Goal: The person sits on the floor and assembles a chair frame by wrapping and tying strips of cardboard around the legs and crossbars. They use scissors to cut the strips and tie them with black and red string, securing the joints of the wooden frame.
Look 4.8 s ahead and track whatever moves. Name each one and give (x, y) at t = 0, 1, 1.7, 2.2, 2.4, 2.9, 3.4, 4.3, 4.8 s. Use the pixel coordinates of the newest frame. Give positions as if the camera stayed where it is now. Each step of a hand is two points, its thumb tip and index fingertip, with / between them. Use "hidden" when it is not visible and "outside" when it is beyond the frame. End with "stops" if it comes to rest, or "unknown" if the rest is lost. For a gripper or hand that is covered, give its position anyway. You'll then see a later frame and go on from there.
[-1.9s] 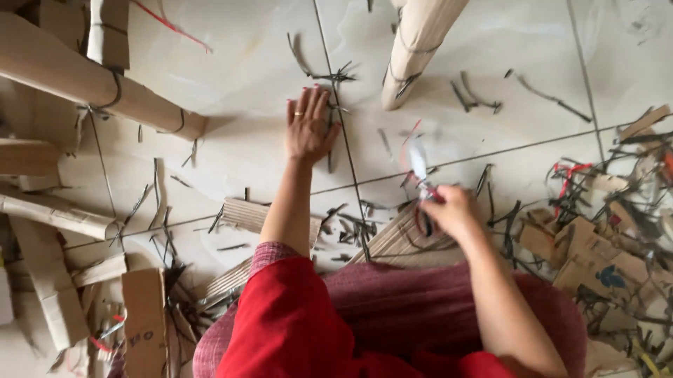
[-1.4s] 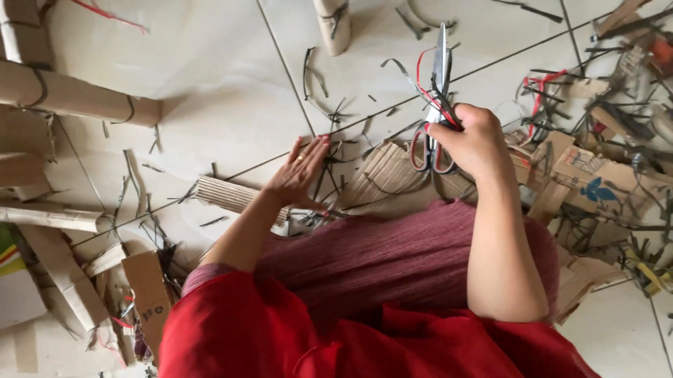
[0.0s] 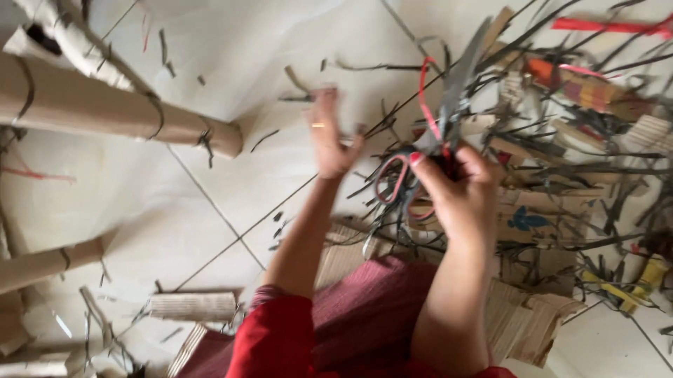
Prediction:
red and black handled scissors: (440, 142) (380, 129) (430, 100) (491, 102) (483, 112) (476, 141) (382, 141) stops
bunch of black string scraps: (373, 168) (439, 151) (558, 153) (558, 153) hidden hidden hidden hidden hidden
cardboard piece with blue logo: (531, 218) (521, 211) (577, 232) stops
left hand: (363, 130)/(336, 91) (470, 201)/(408, 148) (488, 63)/(447, 33) (517, 118)/(510, 97) (495, 137)/(481, 106) (454, 195)/(426, 173) (384, 307)/(393, 285) outside (512, 377)/(512, 363)
right hand: (404, 154)/(420, 167) (379, 158)/(392, 165) (427, 136)/(443, 152) (473, 119)/(483, 138) (456, 129)/(472, 145) (464, 156)/(478, 171) (370, 153)/(386, 154) (599, 285)/(600, 274) outside

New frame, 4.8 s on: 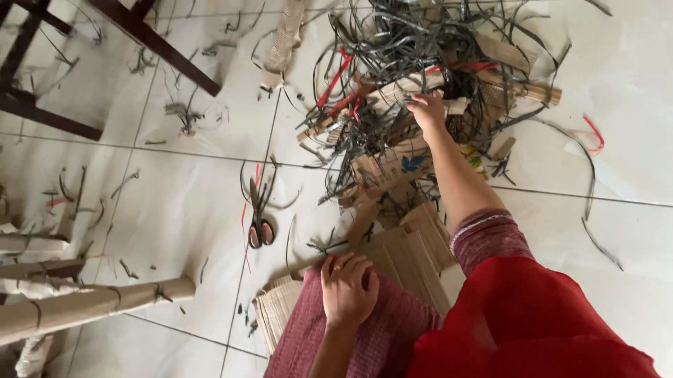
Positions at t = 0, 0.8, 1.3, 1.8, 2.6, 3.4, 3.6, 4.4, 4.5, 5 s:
long black string: (421, 97) (362, 235) (349, 246) (334, 242) (317, 274) (227, 266) (191, 270) (244, 282) stops
left hand: (371, 272)/(371, 265) (351, 246)/(357, 224) (310, 365)/(311, 346) outside (288, 341)/(296, 325) (165, 344)/(179, 327) (112, 377)/(133, 365) (287, 328)/(265, 300) (329, 321)/(318, 292) (373, 275)/(374, 271)
right hand: (410, 102)/(414, 95) (378, 293)/(364, 286) (407, 204)/(386, 201) (369, 138)/(353, 145) outside/(306, 370) (296, 355)/(281, 348) (299, 356)/(283, 349) (317, 330)/(307, 328) (344, 289)/(335, 285) (494, 159)/(498, 151)

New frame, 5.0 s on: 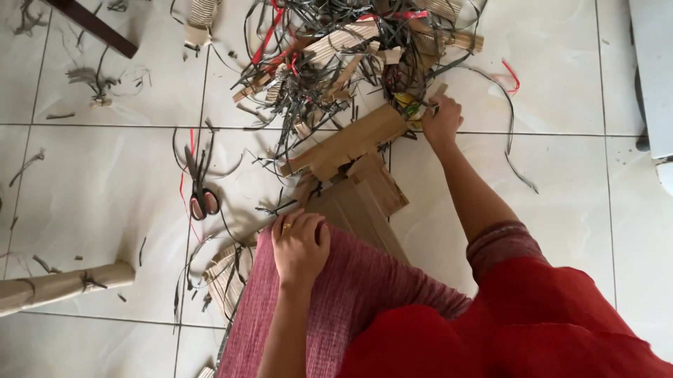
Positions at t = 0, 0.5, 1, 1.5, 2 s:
short grey-black string: hidden (432, 78) (297, 155) (284, 209) (335, 146)
left hand: (323, 225)/(323, 222) (321, 216)/(322, 212) (302, 204)/(304, 186) (279, 208)/(281, 204) (314, 217)/(317, 208)
right hand: (429, 109)/(432, 101) (413, 86)/(423, 79) (317, 181)/(312, 179) (295, 212)/(292, 208) (333, 147)/(336, 142)

